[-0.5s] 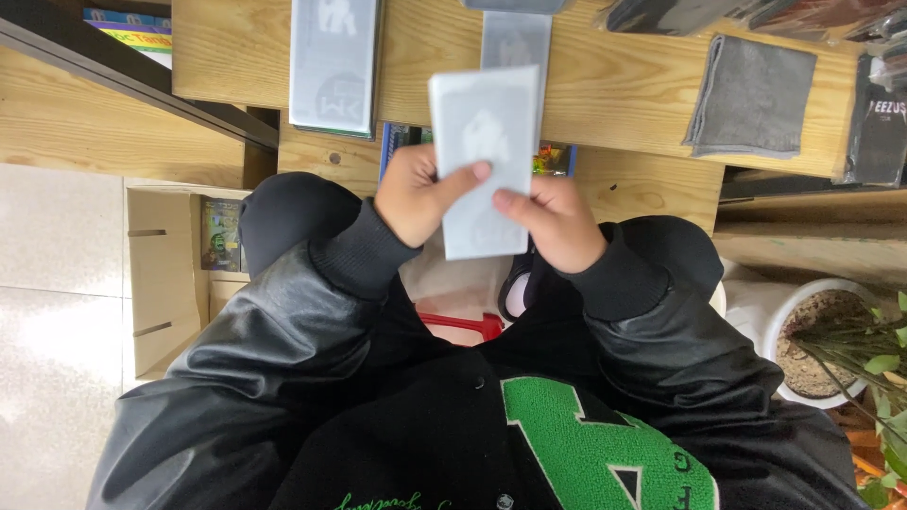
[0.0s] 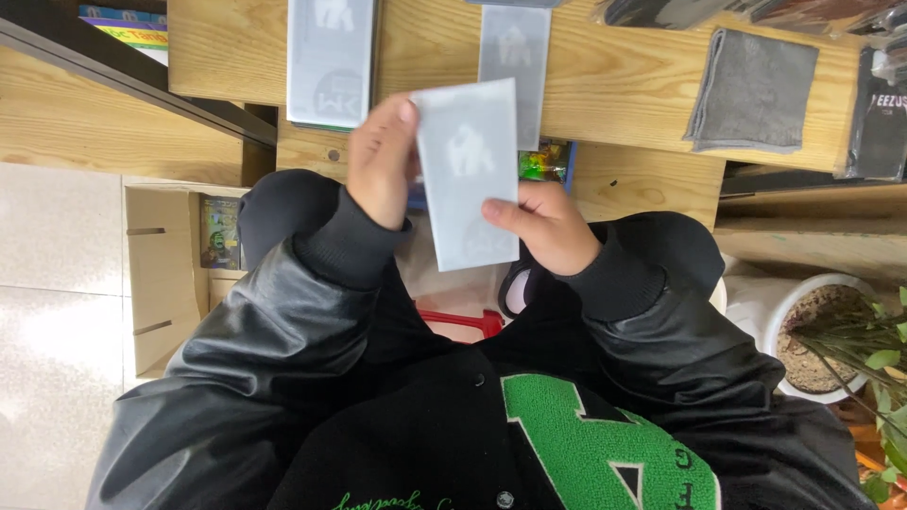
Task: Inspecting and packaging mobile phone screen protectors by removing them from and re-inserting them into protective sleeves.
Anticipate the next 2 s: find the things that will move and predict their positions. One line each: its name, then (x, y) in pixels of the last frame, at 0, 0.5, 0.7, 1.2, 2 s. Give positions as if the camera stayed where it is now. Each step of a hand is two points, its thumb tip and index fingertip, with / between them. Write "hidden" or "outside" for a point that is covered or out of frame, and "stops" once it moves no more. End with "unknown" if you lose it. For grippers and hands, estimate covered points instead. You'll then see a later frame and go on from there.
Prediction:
screen protector in translucent white sleeve: (471, 174) (438, 161) (454, 173) (467, 194) (455, 176)
left hand: (408, 107)/(439, 107) (412, 112)/(436, 58) (406, 111)/(473, 85) (439, 138)/(514, 145) (414, 113)/(498, 132)
right hand: (486, 206)/(483, 222) (476, 224)/(483, 204) (437, 275)/(418, 261) (444, 259)/(434, 205) (445, 299)/(421, 235)

